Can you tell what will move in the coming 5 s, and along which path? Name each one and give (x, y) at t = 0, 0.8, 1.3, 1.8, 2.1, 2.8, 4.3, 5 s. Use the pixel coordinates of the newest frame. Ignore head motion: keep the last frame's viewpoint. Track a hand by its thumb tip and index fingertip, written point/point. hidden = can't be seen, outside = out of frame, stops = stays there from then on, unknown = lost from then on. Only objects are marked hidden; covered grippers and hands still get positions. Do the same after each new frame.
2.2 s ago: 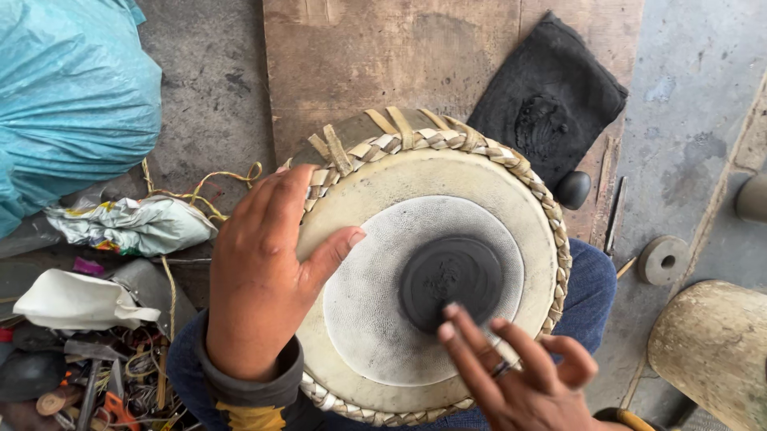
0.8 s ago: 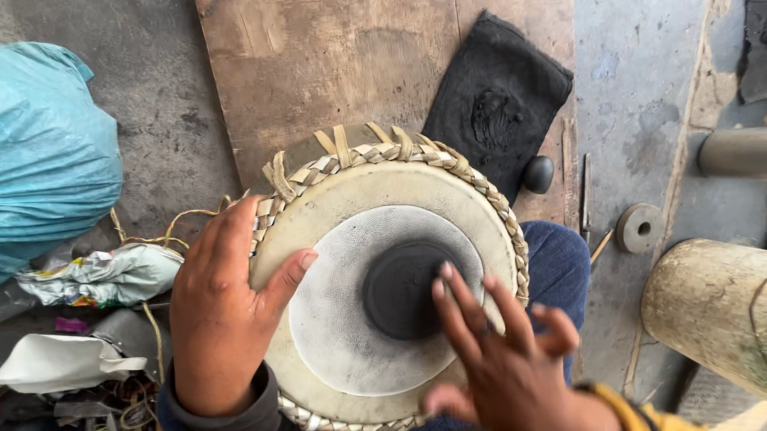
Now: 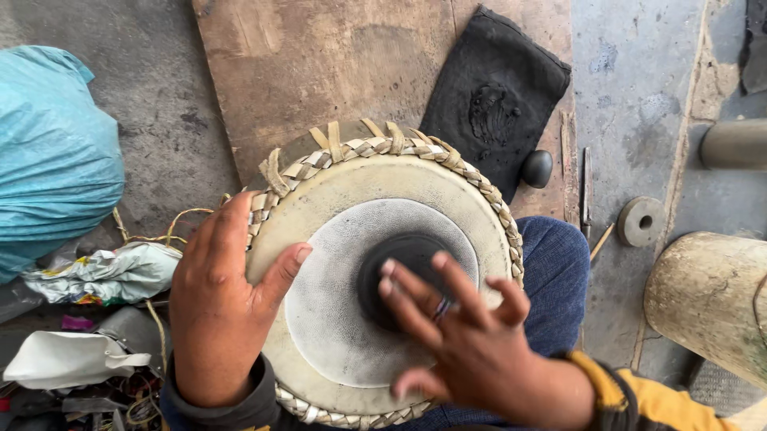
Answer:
left hand: (308, 248)/(244, 192) (312, 248)/(246, 193) (312, 247)/(248, 192) (312, 248)/(249, 193) (312, 251)/(249, 197) (292, 255)/(221, 219) (319, 228)/(277, 179) (321, 224)/(280, 177)
right hand: (392, 383)/(394, 282) (393, 368)/(407, 269) (389, 417)/(392, 311) (429, 358)/(436, 299) (393, 403)/(392, 299) (520, 337)/(571, 297) (395, 381)/(395, 259) (411, 396)/(427, 268)

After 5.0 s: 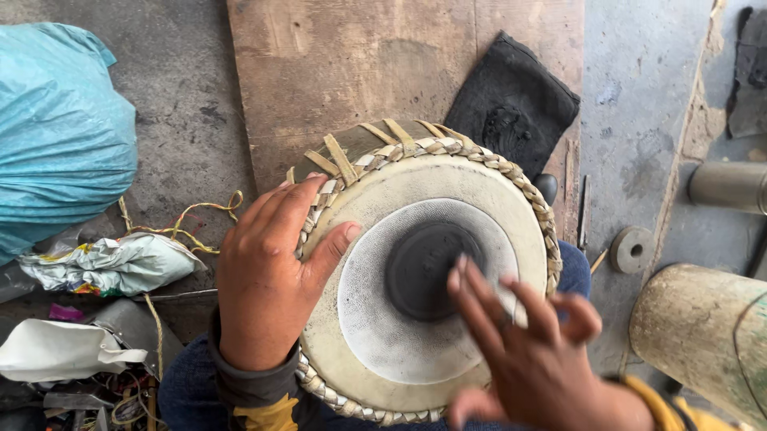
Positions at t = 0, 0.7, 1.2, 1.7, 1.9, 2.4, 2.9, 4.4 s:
left hand: (357, 226)/(319, 178) (355, 228)/(315, 178) (353, 228)/(315, 181) (353, 230)/(315, 180) (353, 229)/(318, 180) (353, 229)/(319, 180) (355, 233)/(321, 184) (367, 213)/(353, 155)
right hand: (436, 400)/(453, 275) (479, 412)/(468, 287) (433, 393)/(435, 284) (404, 386)/(427, 263) (395, 401)/(402, 278) (418, 402)/(423, 289) (421, 419)/(421, 303) (395, 405)/(392, 302)

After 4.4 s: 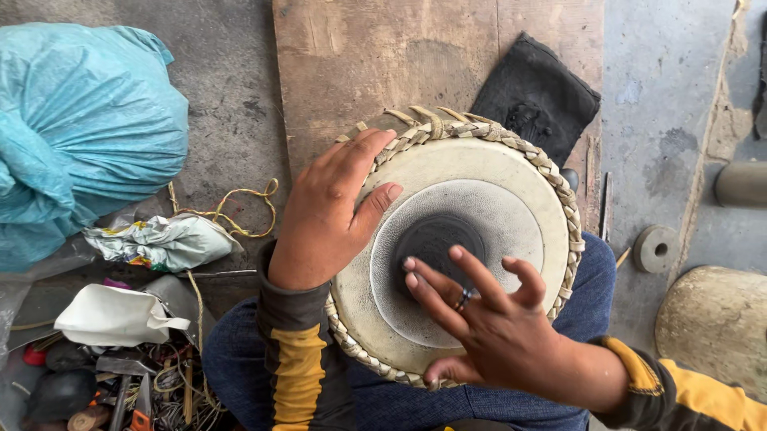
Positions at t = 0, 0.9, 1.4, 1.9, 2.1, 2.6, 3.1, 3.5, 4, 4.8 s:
left hand: (398, 186)/(387, 132) (398, 181)/(385, 129) (395, 189)/(384, 135) (380, 193)/(350, 140) (402, 215)/(351, 136) (394, 214)/(336, 135) (389, 210)/(339, 141) stops
right hand: (421, 373)/(419, 276) (416, 354)/(441, 244) (424, 358)/(456, 253) (533, 335)/(544, 261) (486, 347)/(466, 294) (466, 375)/(442, 307) (426, 379)/(418, 272) (436, 425)/(432, 310) (435, 414)/(445, 304) (423, 400)/(435, 284)

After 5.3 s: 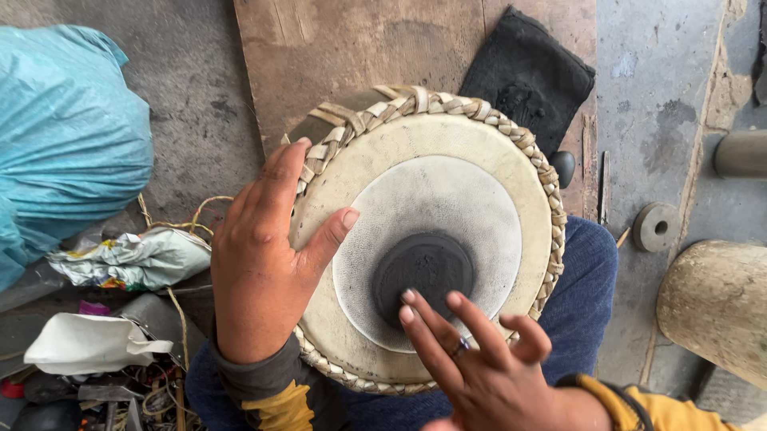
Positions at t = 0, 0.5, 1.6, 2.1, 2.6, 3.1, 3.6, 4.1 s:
left hand: (361, 216)/(299, 144) (360, 215)/(300, 143) (358, 216)/(300, 144) (353, 216)/(297, 145) (370, 215)/(304, 139) (377, 225)/(321, 142) (376, 226)/(324, 148) (363, 231)/(310, 161)
right hand: (415, 423)/(420, 306) (404, 422)/(421, 306) (401, 346)/(424, 270) (453, 390)/(446, 326) (483, 342)/(498, 268) (422, 352)/(427, 274) (432, 405)/(444, 308) (589, 429)/(576, 362)

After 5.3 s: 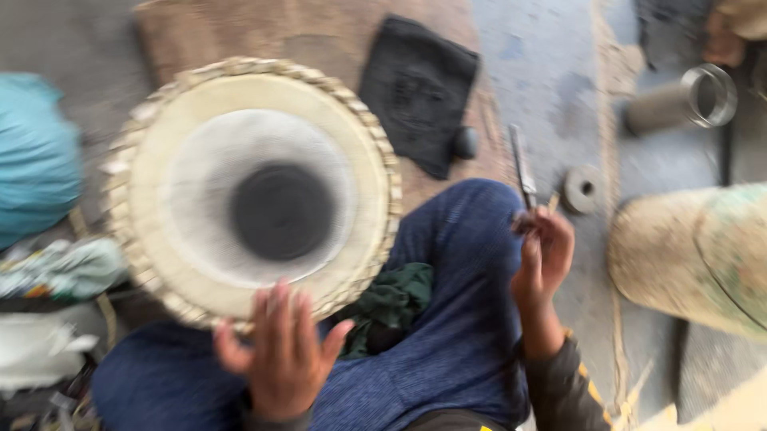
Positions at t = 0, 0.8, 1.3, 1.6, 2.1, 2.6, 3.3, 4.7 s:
tabla drum with braided rim: (254, 194) (237, 201) (233, 195) (238, 198) (235, 194) stops
left hand: (348, 325)/(302, 293) (328, 319)/(288, 289) (318, 310)/(283, 285) (318, 307)/(285, 283) (316, 310)/(282, 282) (313, 308)/(280, 280) (314, 307)/(282, 280) (321, 309)/(285, 287)
right hand: (533, 240)/(540, 215) (556, 233)/(568, 216) (501, 225)/(535, 198) (497, 221)/(532, 194) (497, 222)/(526, 192) (497, 222)/(528, 192) (496, 222)/(527, 192) (504, 136)/(522, 113)

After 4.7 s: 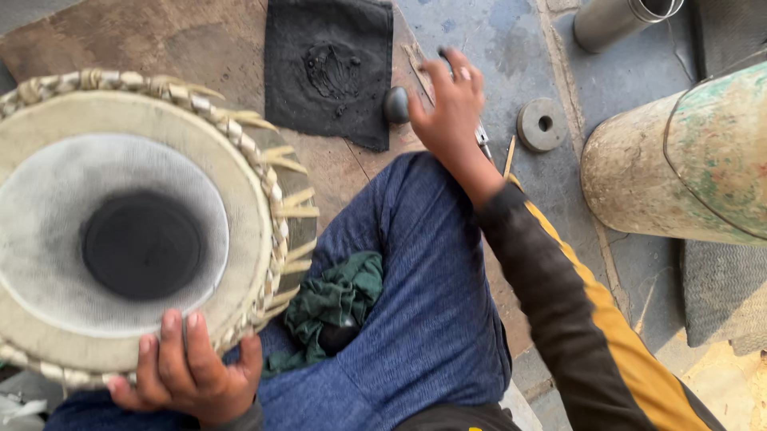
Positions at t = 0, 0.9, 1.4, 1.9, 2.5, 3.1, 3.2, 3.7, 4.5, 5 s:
tabla drum with braided rim: (120, 232) (133, 266) (131, 265) (129, 265) (119, 291) stops
thin flexible metal scraper strip: hidden (399, 28) (476, 1) (439, 1) (377, 287) (363, 335) (413, 409) (361, 398) (374, 409) (345, 361)
left hand: (248, 330)/(200, 318) (272, 350)/(218, 350) unknown
right hand: (413, 97)/(424, 68) (406, 55)/(418, 44) (446, 55)/(470, 49) (452, 48)/(454, 51) (482, 367)/(421, 340) (513, 374)/outside (506, 337)/(462, 408) (478, 386)/outside (373, 322)/(356, 295) (356, 327)/(334, 328)

